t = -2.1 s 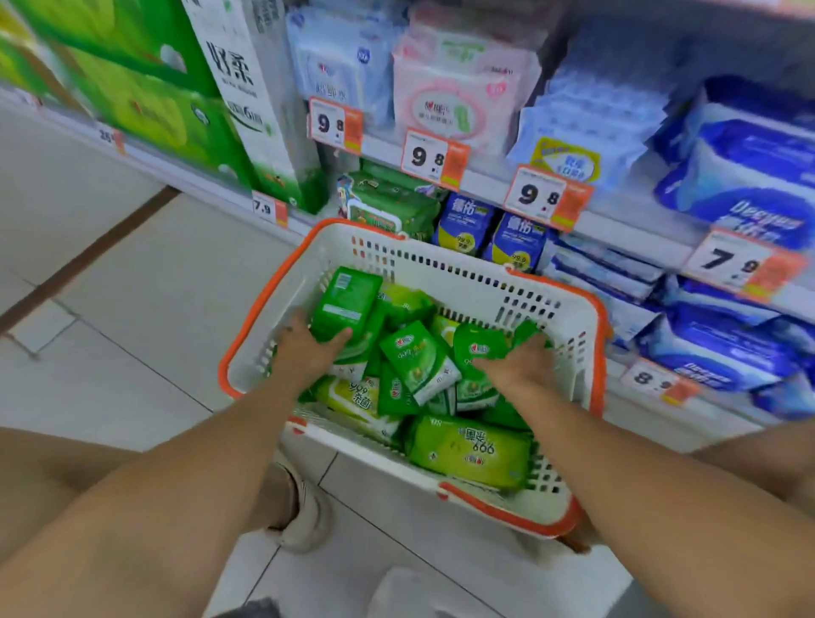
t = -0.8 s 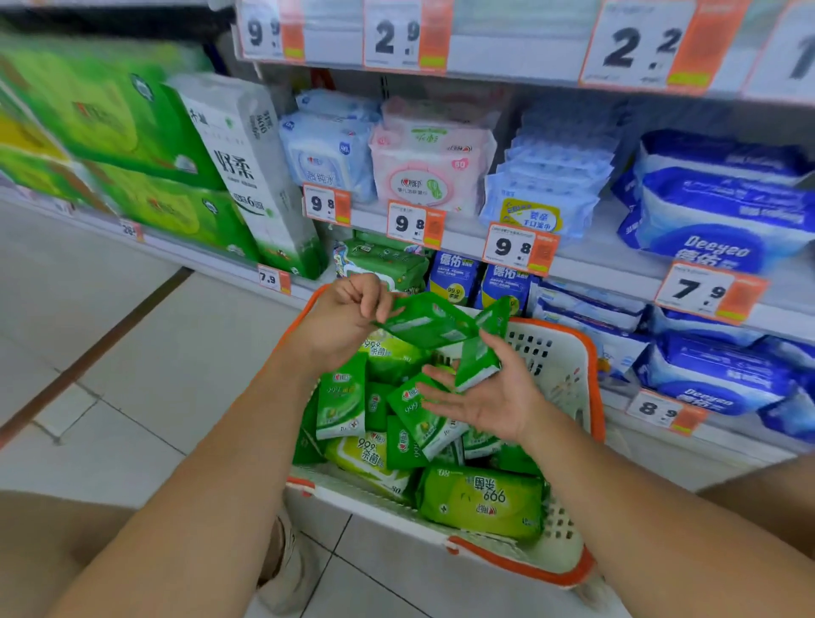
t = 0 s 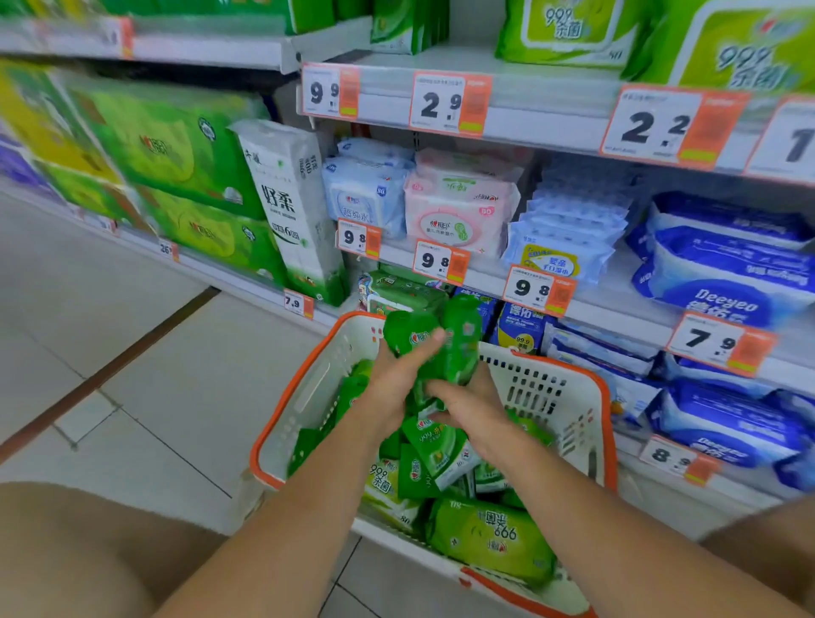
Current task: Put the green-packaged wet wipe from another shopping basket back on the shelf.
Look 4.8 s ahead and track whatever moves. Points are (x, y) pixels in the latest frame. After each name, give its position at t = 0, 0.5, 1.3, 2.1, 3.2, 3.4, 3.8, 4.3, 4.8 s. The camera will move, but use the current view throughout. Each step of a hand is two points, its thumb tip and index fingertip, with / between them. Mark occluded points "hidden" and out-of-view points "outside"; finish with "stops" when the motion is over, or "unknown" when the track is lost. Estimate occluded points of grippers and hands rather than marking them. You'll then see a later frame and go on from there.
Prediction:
bunch of small green wet wipe packets: (433, 347) (398, 405) (422, 224) outside (390, 6) (380, 3) hidden hidden hidden
bunch of small green wet wipe packets: (441, 447) (441, 447) (441, 447) hidden hidden hidden (432, 436) (440, 417) (439, 398)
left hand: (448, 335)/(428, 331) (419, 420)/(382, 394) (373, 186)/(409, 214) (356, 117)/(335, 52) (389, 115)/(364, 44) (386, 102)/(359, 41) (378, 412)/(355, 389) (379, 438)/(342, 408) (410, 416)/(394, 419)
right hand: (420, 386)/(442, 364) (475, 477)/(496, 471) (432, 220)/(429, 226) outside (359, 4)/(386, 15) outside (426, 412)/(449, 394) (435, 458)/(466, 427) (439, 425)/(452, 413)

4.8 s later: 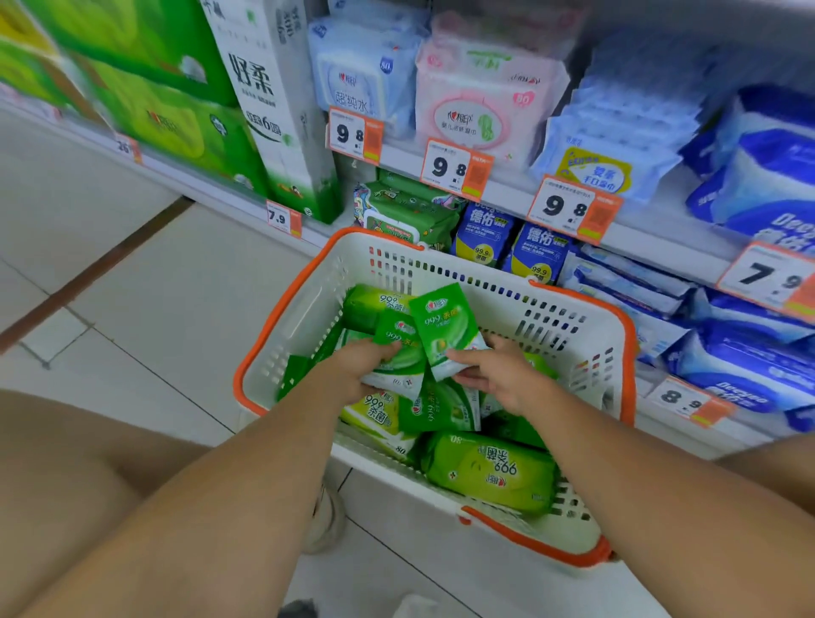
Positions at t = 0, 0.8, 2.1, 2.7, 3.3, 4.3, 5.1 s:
bunch of small green wet wipe packets: (446, 331) (401, 335) outside outside outside hidden hidden
bunch of small green wet wipe packets: (439, 405) (439, 405) hidden hidden hidden (458, 380) (436, 347)
left hand: (411, 349)/(392, 351) (414, 322)/(385, 321) outside outside outside (419, 412)/(388, 375) (456, 322)/(447, 337)
right hand: (444, 360)/(458, 348) (436, 308)/(439, 363) outside outside outside (460, 430)/(475, 372) (445, 353)/(438, 350)

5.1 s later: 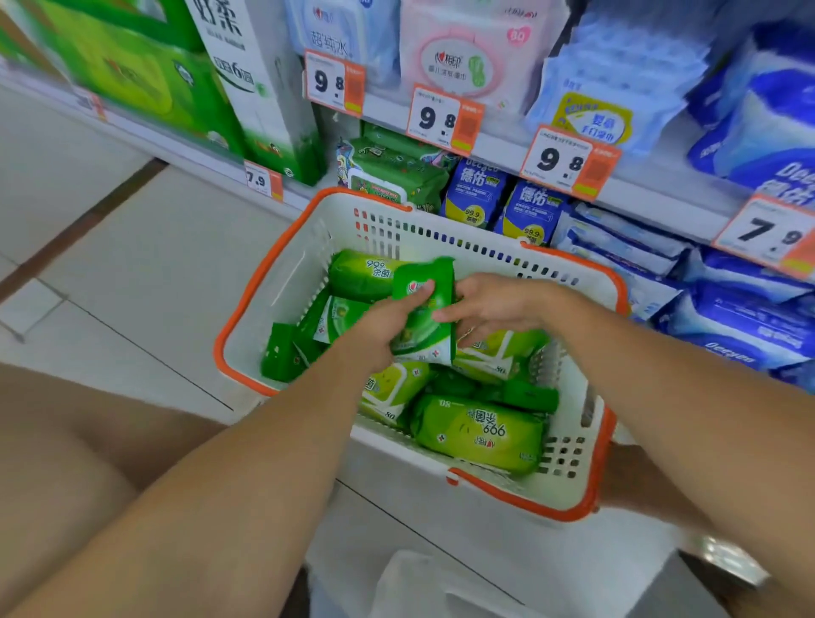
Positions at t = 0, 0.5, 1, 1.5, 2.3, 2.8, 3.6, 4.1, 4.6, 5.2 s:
bunch of small green wet wipe packets: (423, 310) (391, 330) (418, 288) (413, 275) (285, 256) (321, 73) outside outside outside outside
left hand: (444, 284)/(436, 301) (391, 313)/(379, 315) (409, 258)/(389, 258) (388, 238)/(423, 269) (285, 242)/(241, 246) (333, 51)/outside outside outside outside outside
right hand: (433, 317)/(426, 314) (515, 344)/(530, 347) (454, 263)/(456, 269) (424, 210)/(426, 223) (391, 331)/(394, 329) (529, 37)/(499, 52) outside outside outside outside

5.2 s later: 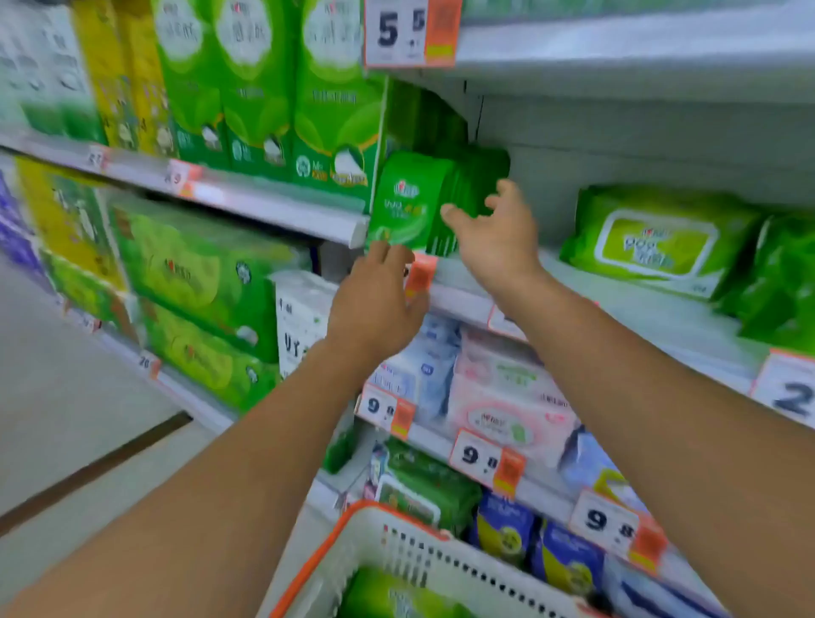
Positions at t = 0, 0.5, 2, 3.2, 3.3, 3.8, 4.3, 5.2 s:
large lime-green wet wipe pack: hidden outside outside (677, 250) (674, 250) (724, 238) (730, 244) hidden
left hand: (424, 286)/(408, 263) outside (702, 361)/(612, 345) (683, 190)/(576, 227) (682, 219)/(580, 241) (626, 291)/(575, 218) (637, 279)/(591, 242) outside
right hand: (434, 208)/(471, 200) outside outside (690, 247)/(720, 260) (689, 246)/(701, 275) (701, 278)/(739, 239) (668, 311)/(695, 290) outside

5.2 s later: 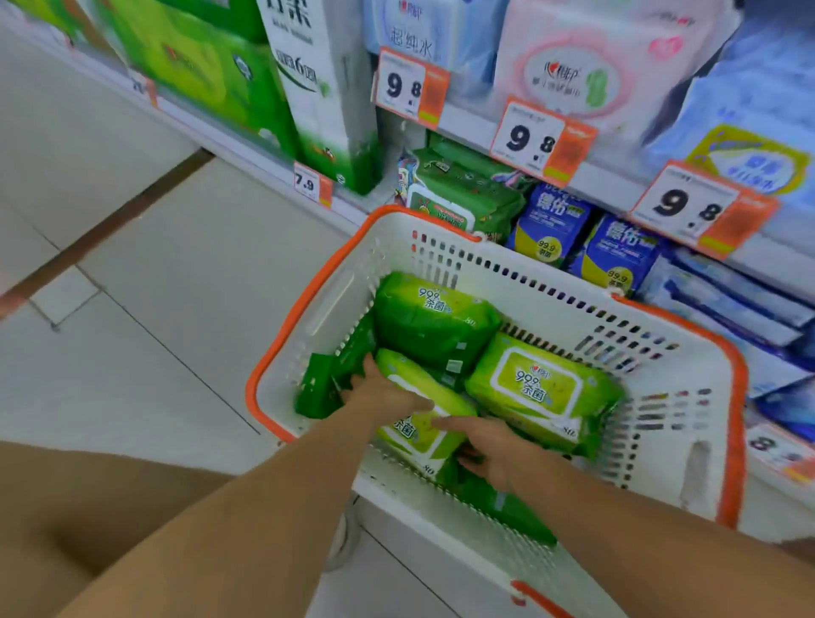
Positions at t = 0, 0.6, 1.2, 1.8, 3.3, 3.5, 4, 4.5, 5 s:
large lime-green wet wipe pack: (420, 413) (472, 357) hidden outside hidden hidden outside stops
large lime-green wet wipe pack: (541, 391) (541, 391) hidden hidden (537, 386) (541, 374) hidden hidden hidden
left hand: (433, 405)/(364, 356) (450, 370)/(419, 307) unknown
right hand: (426, 429)/(446, 426) (501, 346)/(541, 317) unknown

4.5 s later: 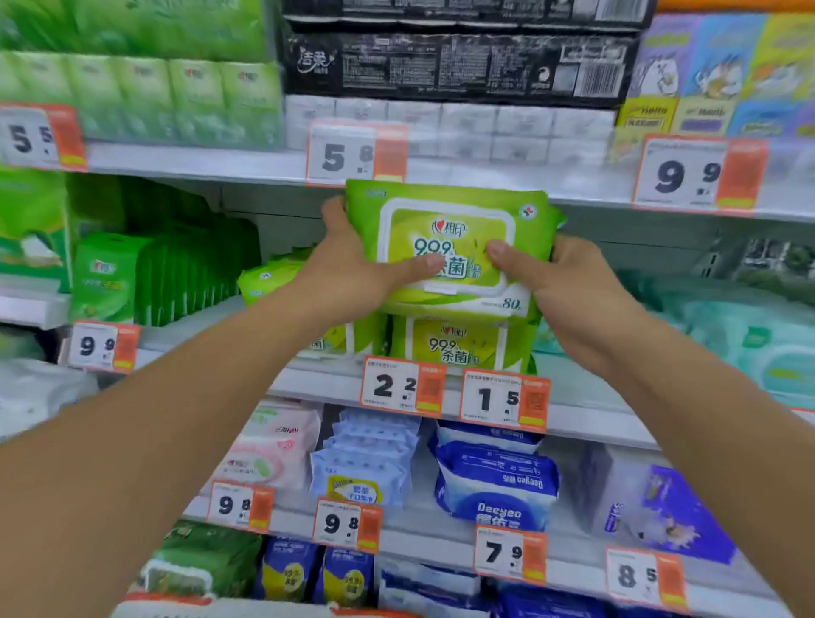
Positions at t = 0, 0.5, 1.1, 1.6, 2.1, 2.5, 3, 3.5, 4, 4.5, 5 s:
large lime-green wet wipe pack: (448, 251) (448, 238) (452, 229) (454, 230) (451, 221) (450, 236) (452, 229) (458, 226) (459, 223) (452, 226) (452, 226)
left hand: (435, 263)/(363, 211) (434, 237)/(389, 271) (425, 234)/(400, 204) (420, 250)/(398, 210) (408, 255)/(397, 221) (420, 249)/(406, 226) (419, 250)/(400, 248) (421, 257)/(420, 239) (420, 258)/(418, 255) (419, 247)/(412, 258) (419, 316)/(409, 275)
right hand: (488, 256)/(485, 251) (464, 245)/(489, 244) (477, 239)/(495, 225) (486, 263)/(506, 220) (434, 258)/(405, 241) (478, 218)/(505, 235) (471, 258)/(494, 225) (479, 253)/(498, 234) (437, 252)/(419, 245) (479, 254)/(480, 253) (458, 278)/(478, 277)

